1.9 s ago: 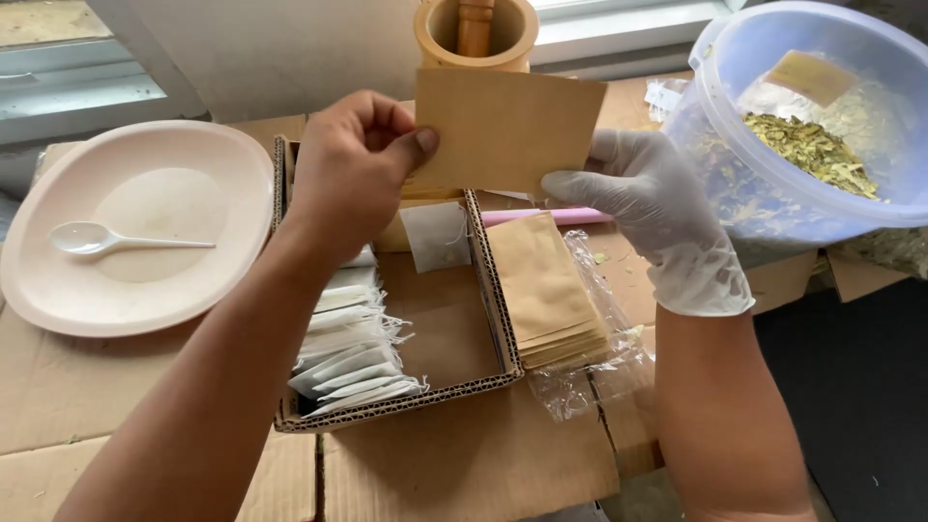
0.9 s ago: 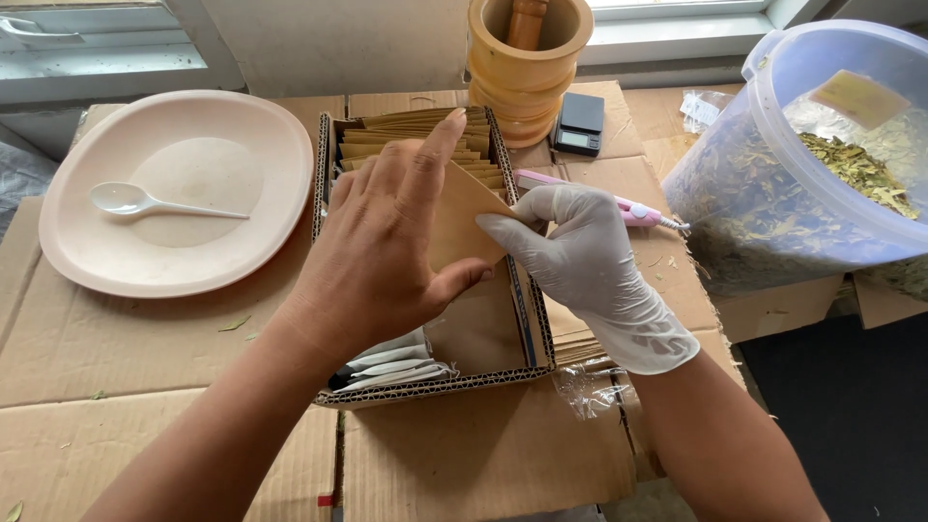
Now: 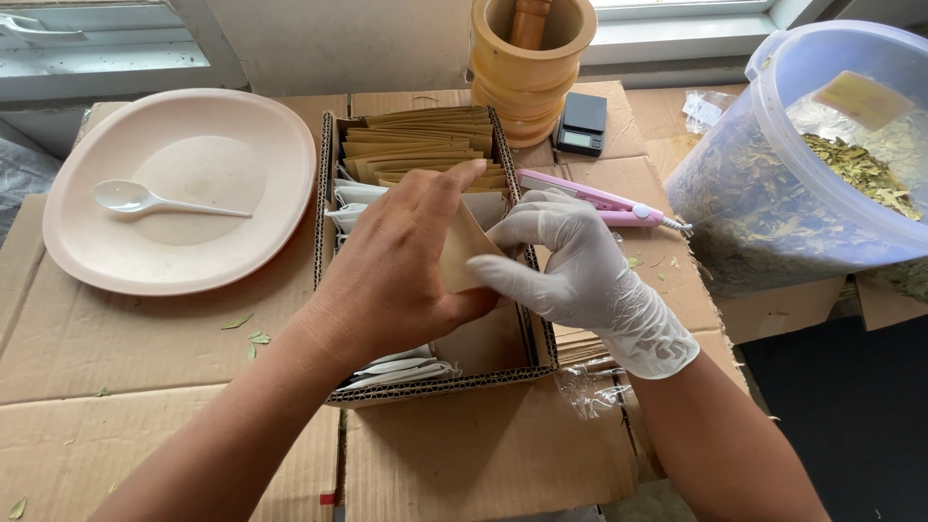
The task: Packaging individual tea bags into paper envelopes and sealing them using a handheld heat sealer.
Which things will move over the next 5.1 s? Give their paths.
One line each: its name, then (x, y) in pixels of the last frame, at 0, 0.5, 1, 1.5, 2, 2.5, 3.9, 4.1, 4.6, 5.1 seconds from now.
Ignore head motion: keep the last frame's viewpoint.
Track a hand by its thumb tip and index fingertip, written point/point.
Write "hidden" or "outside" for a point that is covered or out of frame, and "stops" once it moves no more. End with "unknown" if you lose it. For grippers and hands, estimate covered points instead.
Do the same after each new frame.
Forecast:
brown paper envelope: (461, 249) (426, 156) (427, 164) (484, 179) (499, 254) (487, 314) (484, 300) (482, 302) stops
left hand: (500, 292)/(481, 169) (392, 116)/(369, 107) (381, 124)/(380, 143) (462, 215)/(389, 97) (511, 322)/(510, 169) (506, 322)/(501, 245) (479, 288)/(488, 226) (473, 289)/(481, 258) (493, 229)/(507, 188) (604, 193)/(581, 168)
right hand: (474, 263)/(493, 264) (493, 248)/(497, 186) (492, 227)/(488, 197) (554, 184)/(573, 214) (536, 242)/(556, 264) (507, 277)/(563, 294) (507, 224)/(495, 200) (501, 228)/(490, 203) (522, 190)/(523, 184) (614, 187)/(608, 157)

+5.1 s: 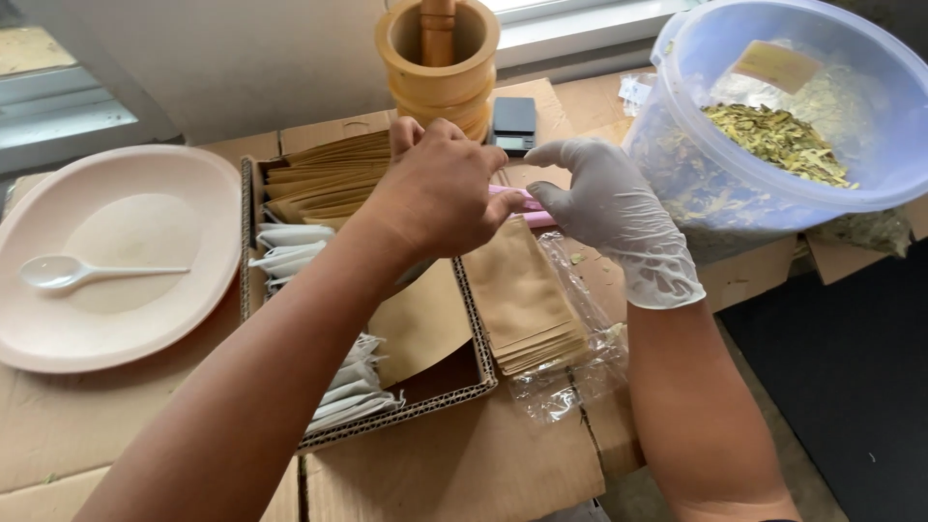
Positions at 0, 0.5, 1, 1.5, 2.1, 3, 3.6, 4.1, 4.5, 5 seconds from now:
pink handheld heat sealer: (528, 206) (547, 203) (547, 164) (455, 158) (447, 178) (413, 181) (408, 199) (401, 211) (397, 199) (394, 195)
white tea bag: (397, 240) (397, 240) (397, 240) (397, 240) (399, 238) (370, 237) (368, 234) (368, 243) (362, 237) (366, 234)
left hand: (519, 200)/(498, 176) (611, 214)/(530, 186) (565, 198)/(518, 146) (444, 200)/(391, 77) (379, 217)/(358, 205) (340, 230)/(313, 196) (348, 243)/(304, 209) (333, 236)/(293, 225) (335, 233)/(293, 217) (344, 222)/(332, 196)
right hand: (534, 189)/(525, 160) (541, 220)/(533, 188) (566, 176)/(556, 156) (463, 212)/(469, 127) (446, 223)/(445, 140) (431, 204)/(400, 151) (398, 219)/(400, 178) (397, 231)/(394, 184) (389, 217)/(393, 182) (388, 216)/(394, 190)

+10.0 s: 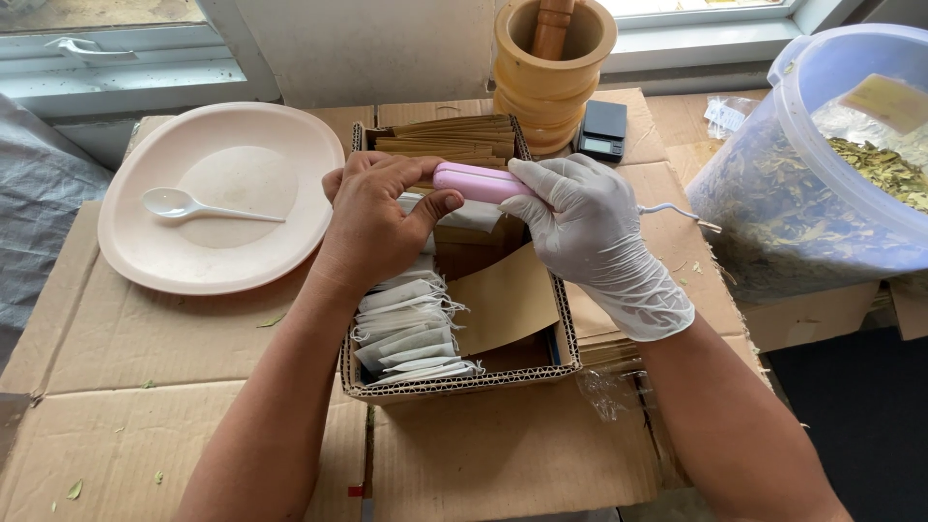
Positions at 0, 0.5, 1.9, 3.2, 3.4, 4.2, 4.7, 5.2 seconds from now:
pink handheld heat sealer: (497, 184) (498, 184) (496, 177) (489, 167) stops
white tea bag: (473, 215) (474, 216) (470, 210) (465, 201) stops
left hand: (462, 194)/(449, 168) (463, 193)/(451, 168) (461, 188)/(448, 161) (446, 177)/(435, 139) (444, 178)/(435, 138) (436, 190)/(435, 139) stops

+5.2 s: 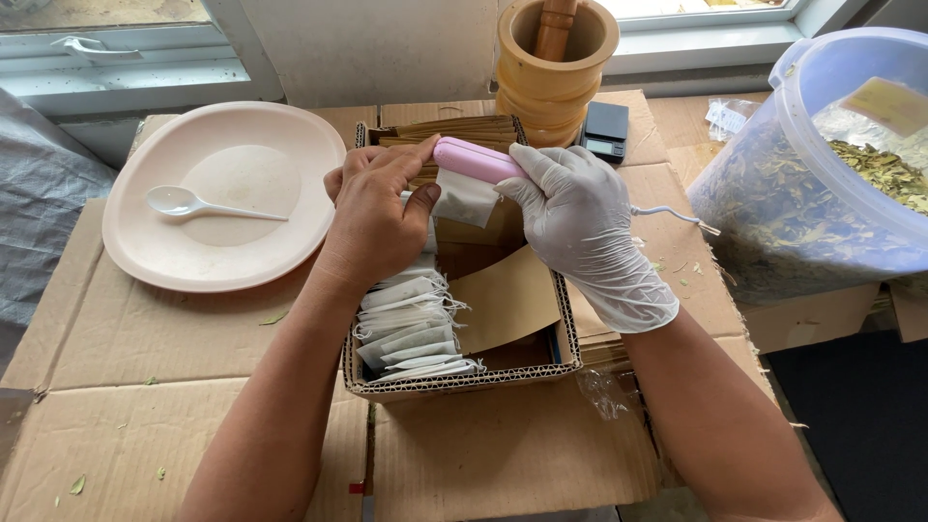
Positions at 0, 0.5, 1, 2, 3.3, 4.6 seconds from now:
pink handheld heat sealer: (496, 165) (495, 165) (494, 165) (500, 179) (688, 166) (672, 217)
white tea bag: (465, 197) (466, 197) (468, 198) (479, 221) (481, 232) (481, 232)
left hand: (436, 190)/(439, 139) (444, 204)/(439, 138) (441, 205)/(438, 136) (451, 208)/(440, 144) (583, 175)/(581, 161) (503, 216)/(502, 201)
right hand: (500, 179)/(513, 153) (502, 179)/(514, 153) (502, 178)/(512, 154) (504, 191)/(515, 155) (606, 196)/(604, 169) (531, 207)/(531, 182)

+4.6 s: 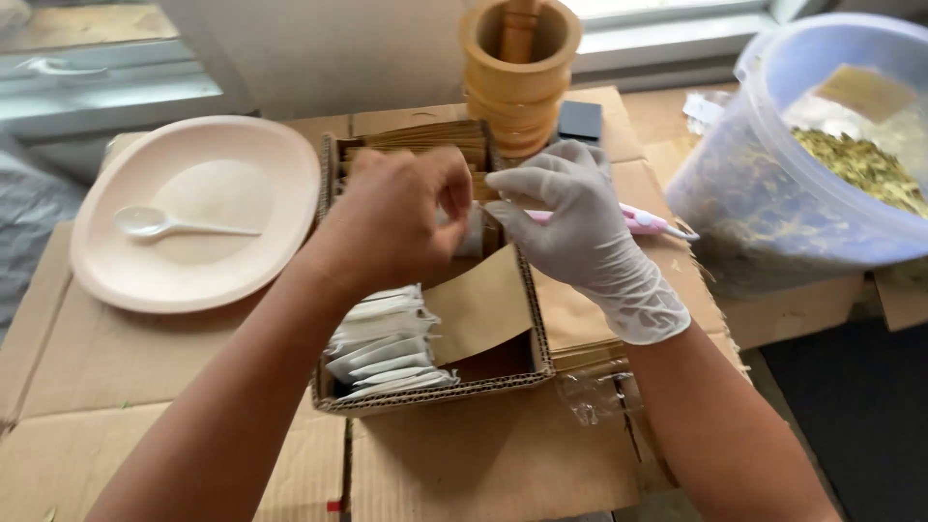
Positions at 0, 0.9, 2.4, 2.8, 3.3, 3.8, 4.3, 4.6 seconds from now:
brown paper envelope: (476, 303) (480, 302) (405, 166) (416, 163) (407, 164) (400, 161) (398, 150) (399, 151)
left hand: (465, 226)/(463, 210) (474, 277)/(469, 252) (407, 213)/(297, 13) (444, 215)/(352, 56) (461, 219)/(342, 53) (450, 183)/(324, 44) (462, 214)/(317, 49) (438, 206)/(324, 40)
right hand: (496, 214)/(494, 189) (492, 216)/(475, 195) (414, 128)/(404, 59) (427, 124)/(419, 62) (415, 131)/(411, 76) (401, 133)/(411, 78) (388, 143)/(408, 73) (406, 135)/(414, 67)

